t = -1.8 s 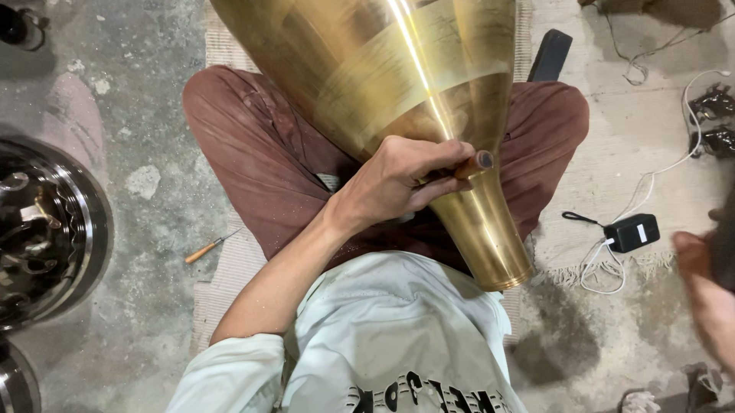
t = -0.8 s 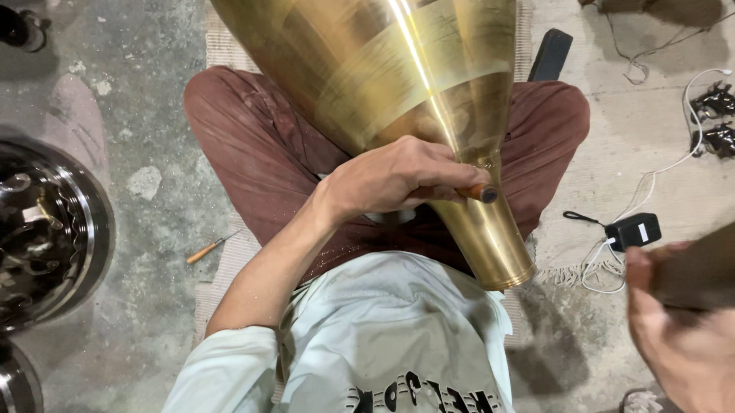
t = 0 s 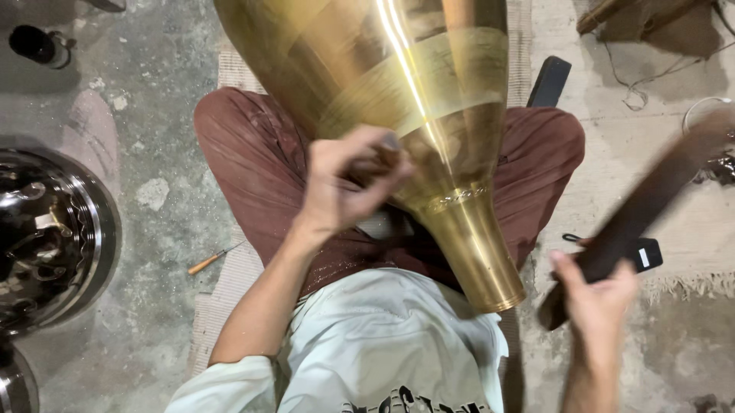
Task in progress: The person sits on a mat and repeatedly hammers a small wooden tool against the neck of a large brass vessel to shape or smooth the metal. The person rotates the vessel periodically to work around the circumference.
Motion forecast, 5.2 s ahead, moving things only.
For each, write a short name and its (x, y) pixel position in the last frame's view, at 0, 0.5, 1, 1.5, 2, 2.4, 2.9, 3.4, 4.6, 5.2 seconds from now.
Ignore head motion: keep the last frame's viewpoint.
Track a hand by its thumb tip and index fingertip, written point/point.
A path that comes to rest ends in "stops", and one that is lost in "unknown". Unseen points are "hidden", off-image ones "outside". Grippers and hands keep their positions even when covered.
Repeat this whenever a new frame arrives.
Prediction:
large brass vessel: (390, 92) (392, 76) (360, 98) (367, 48) (372, 55) (372, 50) (372, 45) (437, 12) (453, 43) (451, 45)
dark wooden beating stick: (637, 212) (509, 328) hidden hidden hidden hidden hidden (511, 289) (591, 221) (637, 199)
small orange-handled chisel: (374, 158) outside hidden hidden hidden hidden hidden (416, 55) (549, 140) (549, 151)
left hand: (406, 163)/(403, 146) outside outside outside outside outside outside (439, 70)/(431, 52) (539, 166)/(559, 117) (538, 176)/(560, 128)
right hand: (558, 254)/(583, 248) (514, 257)/(527, 235) (588, 77)/(554, 75) outside (494, 61)/(467, 60) (527, 13)/(479, 10) (507, 36)/(466, 31) (503, 238)/(505, 232) (557, 273)/(566, 264) (623, 233)/(636, 215)

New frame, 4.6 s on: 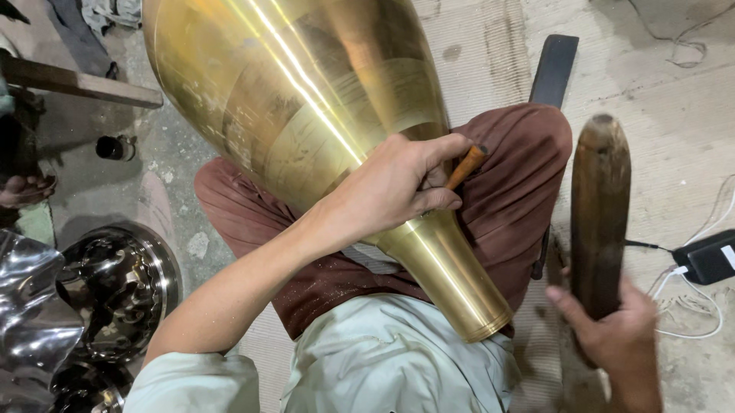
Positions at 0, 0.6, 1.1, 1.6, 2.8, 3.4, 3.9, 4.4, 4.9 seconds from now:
large brass vessel: (327, 103) (327, 105) (330, 104) (325, 107) (324, 110) (322, 109) (319, 111) (315, 114) (315, 115)
dark wooden beating stick: (599, 229) (623, 208) (629, 205) (633, 207) (564, 249) (574, 247) (685, 215) (693, 227) (671, 214)
small orange-handled chisel: (463, 169) (467, 180) (460, 180) (458, 180) (473, 206) (469, 191) (461, 188) stops
left hand: (456, 199)/(471, 143) (459, 209)/(477, 153) (453, 212)/(461, 160) (452, 209)/(462, 153) (456, 228)/(490, 195) (450, 215)/(477, 178) (453, 219)/(457, 181) (448, 215)/(452, 169) (450, 217)/(463, 176)
right hand: (559, 296)/(573, 284) (611, 251)/(630, 226) (628, 257)/(649, 237) (624, 261)/(654, 238) (581, 290)/(604, 272) (598, 297)/(619, 275) (633, 272)/(656, 254) (628, 265)/(655, 251) (627, 275)/(646, 280)

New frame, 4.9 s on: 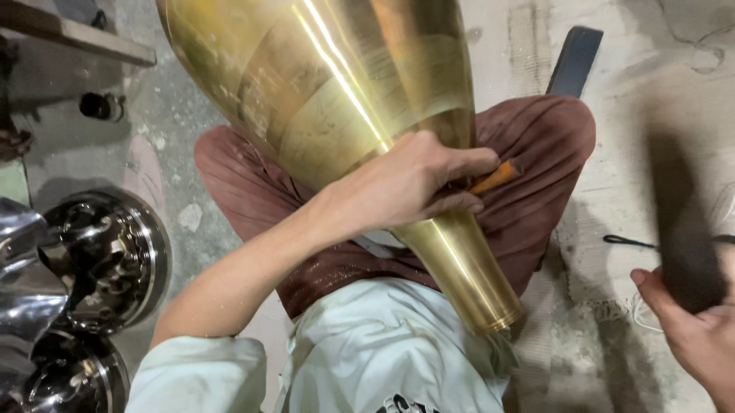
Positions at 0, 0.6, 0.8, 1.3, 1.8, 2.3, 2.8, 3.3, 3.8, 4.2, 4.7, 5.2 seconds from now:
large brass vessel: (349, 88) (345, 94) (347, 90) (344, 93) (341, 97) (340, 98) (341, 104) (341, 106) (337, 106) (340, 110) stops
dark wooden beating stick: (683, 218) (688, 286) (654, 281) (703, 272) (727, 246) (698, 227) (675, 291) (656, 283) (615, 214) (704, 230) (696, 291) (657, 275)
small orange-handled chisel: (493, 179) (498, 203) (496, 207) (490, 189) (476, 183) (476, 181) (487, 202) (486, 214) (472, 198) (471, 193) (469, 198) (480, 222)
left hand: (483, 208)/(500, 166) (479, 228)/(508, 196) (474, 228)/(497, 199) (476, 214)/(505, 169) (468, 213)/(475, 178) (469, 209)/(472, 176) (471, 225)/(500, 195) (468, 228)/(490, 207) (462, 227)/(474, 190) (461, 222)/(463, 186) (459, 222)/(477, 188) (462, 235)/(495, 214)
right hand: (633, 274)/(650, 280) (612, 288)/(638, 292) (616, 293)/(644, 286) (631, 297)/(655, 299) (655, 278)/(685, 272) (662, 282)/(668, 282) (611, 279)/(644, 275) (595, 287)/(627, 268) (638, 279)/(669, 260) (643, 276)/(657, 252) (631, 275)/(654, 272) (604, 277)/(623, 281)

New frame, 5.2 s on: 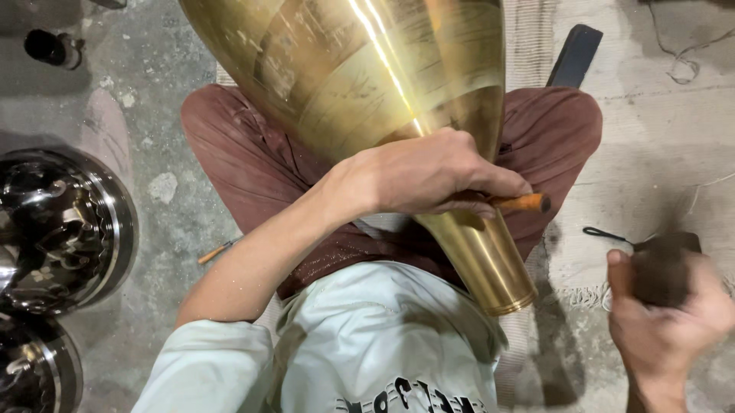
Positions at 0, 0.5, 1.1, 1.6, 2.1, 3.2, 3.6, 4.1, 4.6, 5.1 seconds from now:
large brass vessel: (376, 78) (375, 76) (372, 77) (372, 80) (371, 81) (370, 87) (370, 86) (367, 88) stops
dark wooden beating stick: (663, 262) (592, 220) (599, 198) (706, 271) (662, 227) (673, 247) (578, 234) (706, 275) (644, 196) (642, 196)
small orange-handled chisel: (517, 203) (513, 195) (499, 187) (493, 178) (491, 181) (503, 202) (490, 210) (496, 192) (488, 190) (482, 184)
left hand: (497, 216)/(533, 196) (497, 211)/(511, 195) (489, 208)/(502, 176) (484, 203)/(499, 170) (487, 203)/(501, 174) (479, 204)/(519, 193) (474, 212)/(505, 202) (477, 205)/(500, 185) (475, 209)/(492, 183) (472, 207)/(479, 175)
right hand: (612, 262)/(629, 267) (606, 268)/(632, 270) (644, 258)/(667, 258) (651, 239)/(674, 251) (643, 259)/(658, 262) (613, 263)/(635, 278) (613, 273)/(627, 275) (631, 295)/(649, 289) (670, 266)/(676, 255) (647, 269)/(661, 260)

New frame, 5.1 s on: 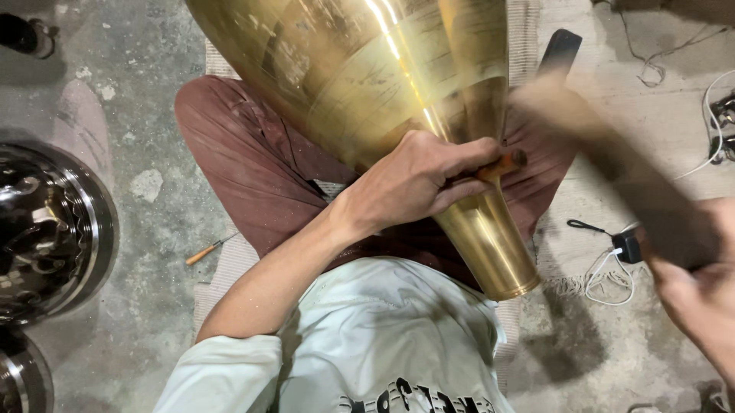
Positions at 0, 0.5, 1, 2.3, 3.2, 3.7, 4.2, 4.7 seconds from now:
large brass vessel: (382, 71) (382, 81) (382, 85) (379, 84) (381, 84) (378, 84) (377, 88) (377, 91)
dark wooden beating stick: (632, 184) (698, 234) (677, 271) (659, 219) (620, 210) (623, 211) (724, 292) (642, 253)
small orange-handled chisel: (500, 166) (502, 176) (505, 201) (487, 171) (482, 179) (477, 175) (484, 178) (492, 198)
left hand: (490, 190)/(497, 158) (486, 196)/(513, 167) (481, 206)/(520, 190) (476, 191)/(504, 146) (474, 196)/(496, 166) (473, 196)/(490, 160) (469, 195)/(498, 161) (467, 207)/(511, 190)
right hand: (638, 251)/(651, 241) (630, 269)/(663, 274) (614, 271)/(637, 266) (601, 283)/(620, 283) (672, 254)/(689, 255) (674, 266)/(694, 266) (673, 287)/(696, 285) (646, 292)/(653, 294)

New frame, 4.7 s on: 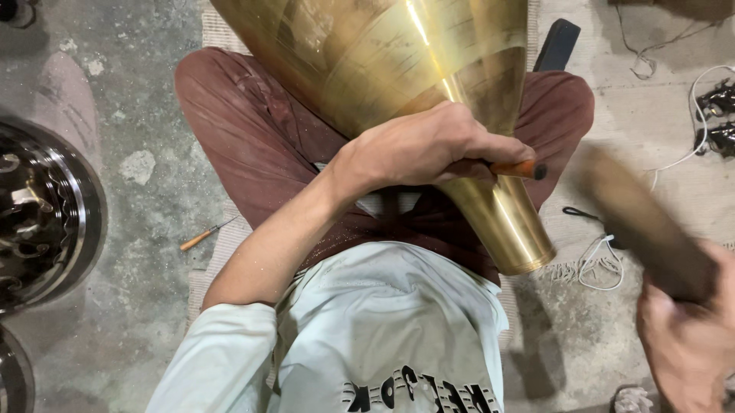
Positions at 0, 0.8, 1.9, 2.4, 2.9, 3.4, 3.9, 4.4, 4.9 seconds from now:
large brass vessel: (402, 57) (396, 59) (393, 62) stops
dark wooden beating stick: (649, 229) (642, 225) (699, 185) (659, 183) (720, 261) (687, 287) (675, 283) (718, 260) (734, 264)
small orange-handled chisel: (516, 169) (507, 159) (500, 150) (496, 148) (502, 155) (503, 178) (496, 181) (489, 162) (484, 155)
left hand: (488, 179)/(538, 158) (484, 172)/(518, 158) (489, 170)/(508, 142) (488, 171)/(504, 141) (481, 171)/(511, 146) (481, 188)/(519, 171) (474, 186)/(512, 169) (473, 173)/(499, 155) (473, 178)/(492, 148)
right hand: (653, 266)/(659, 268) (646, 270)/(667, 264) (678, 253)/(694, 246) (683, 250)/(697, 240) (673, 265)/(685, 257) (640, 271)/(653, 274) (639, 281)/(657, 281) (675, 281)/(694, 265) (701, 266)/(714, 264)

